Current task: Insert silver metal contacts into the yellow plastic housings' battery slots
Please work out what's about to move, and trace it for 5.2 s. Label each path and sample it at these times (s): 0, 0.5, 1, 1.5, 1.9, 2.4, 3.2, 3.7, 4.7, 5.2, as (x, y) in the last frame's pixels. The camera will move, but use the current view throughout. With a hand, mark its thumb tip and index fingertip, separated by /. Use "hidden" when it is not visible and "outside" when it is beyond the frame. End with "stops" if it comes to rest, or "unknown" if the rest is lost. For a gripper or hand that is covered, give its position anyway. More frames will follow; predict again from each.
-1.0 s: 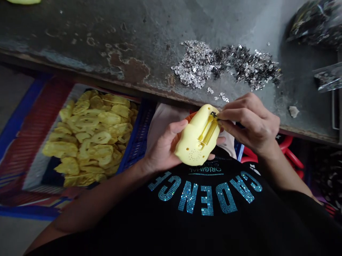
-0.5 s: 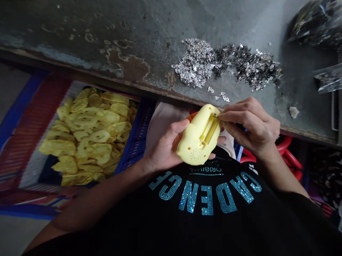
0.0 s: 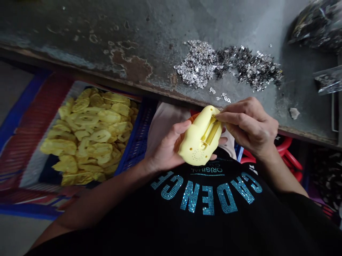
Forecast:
yellow plastic housing: (201, 137) (212, 138) (216, 138) (196, 121) (181, 107) (204, 129) (209, 136) (208, 136) (199, 135) (199, 120)
small silver metal contact: hidden hidden hidden hidden (224, 99) (218, 114) (214, 126) (218, 125) hidden hidden
left hand: (190, 120)/(215, 118) (210, 148)/(212, 114) (211, 149)/(216, 125) unknown
right hand: (223, 122)/(214, 119) (216, 126)/(216, 113) (221, 127)/(223, 115) (207, 129)/(203, 127) (227, 101)/(228, 103) (218, 116)/(218, 119) (214, 129)/(215, 129) (219, 127)/(216, 126) (204, 132)/(203, 105) (194, 122)/(202, 95)

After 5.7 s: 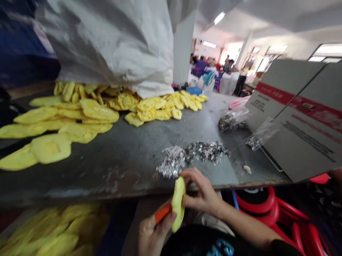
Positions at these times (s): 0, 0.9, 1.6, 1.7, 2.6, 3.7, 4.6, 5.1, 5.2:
yellow plastic housing: (178, 203) (162, 199) (168, 201) (170, 200) (184, 217) (192, 216) (65, 232) hidden hidden
yellow plastic housing: (134, 119) (134, 119) (134, 119) (134, 119) (134, 119) (134, 119) (134, 119) (134, 121) (132, 132)
small silver metal contact: hidden hidden (201, 167) (201, 167) (189, 200) hidden hidden hidden hidden
left hand: (177, 206)/(175, 204) (151, 199)/(165, 185) (155, 198)/(175, 189) (153, 196)/(176, 191) (175, 202)/(194, 194) (194, 225)/(185, 189) (104, 248)/(123, 217) unknown
right hand: (179, 200)/(179, 177) (202, 167)/(201, 168) (203, 167)/(202, 167) (204, 167)/(202, 166) (193, 205)/(189, 205) (193, 212)/(187, 189) (144, 159)/(134, 153) (136, 130)/(134, 123) (139, 137)/(138, 130)

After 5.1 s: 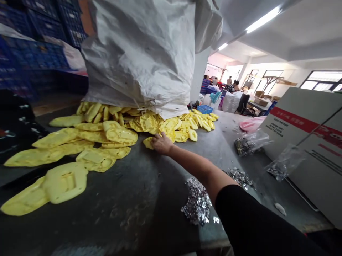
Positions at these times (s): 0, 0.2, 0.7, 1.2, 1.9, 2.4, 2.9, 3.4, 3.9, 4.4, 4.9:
yellow plastic housing: (151, 143) (149, 156) outside outside hidden hidden hidden outside outside outside outside
metal spring contact: hidden hidden hidden hidden hidden hidden (241, 211) (254, 255) (251, 254) (255, 254) outside
right hand: (151, 153)/(150, 145) (155, 162)/(154, 154) outside (256, 206)/(250, 201) (246, 193)/(245, 195) (240, 204)/(239, 203) (242, 208)/(240, 211) outside/(252, 250) outside outside outside

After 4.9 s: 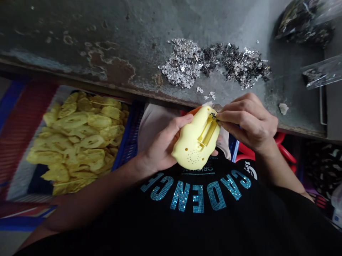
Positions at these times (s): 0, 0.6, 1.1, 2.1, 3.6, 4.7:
yellow plastic housing: (197, 139) (198, 138) (197, 138) (202, 139) (204, 139) (206, 140)
left hand: (199, 113)/(220, 112) (198, 112)/(218, 113) (195, 112)/(214, 113) (198, 122)/(215, 110) (201, 124)/(213, 108) (205, 126)/(213, 108)
right hand: (217, 122)/(213, 118) (221, 125)/(213, 121) (217, 126)/(211, 117) (221, 121)/(222, 125) (224, 127)/(217, 121) (223, 121)/(217, 112)

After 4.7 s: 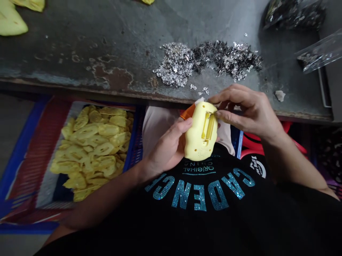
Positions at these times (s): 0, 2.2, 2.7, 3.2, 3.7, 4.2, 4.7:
yellow plastic housing: (201, 132) hidden hidden (167, 113) (170, 110) (174, 107) (179, 110)
right hand: (215, 111)/(209, 103) (197, 95)/(196, 90) (200, 98)/(203, 99) (209, 95)/(211, 97) (229, 98)/(225, 99) (216, 103)/(215, 104) (221, 107)/(219, 109)

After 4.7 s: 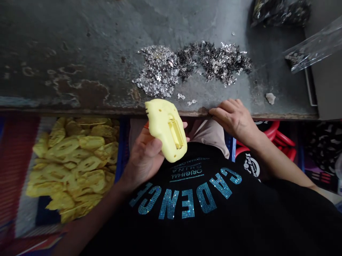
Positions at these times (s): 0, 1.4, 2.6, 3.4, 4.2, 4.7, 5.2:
yellow plastic housing: (167, 129) (178, 141) (186, 147) (186, 144) (176, 137) (170, 132) (157, 135)
left hand: (159, 136)/(169, 118) (164, 139)/(190, 125) (176, 143)/(199, 128) (171, 135)/(196, 126) (174, 138)/(168, 118) unknown
right hand: (213, 114)/(211, 116) (196, 136)/(188, 133) (179, 150)/(180, 130) (178, 136)/(182, 130) (174, 134)/(168, 110) (174, 128)/(161, 103) (157, 131)/(147, 106)

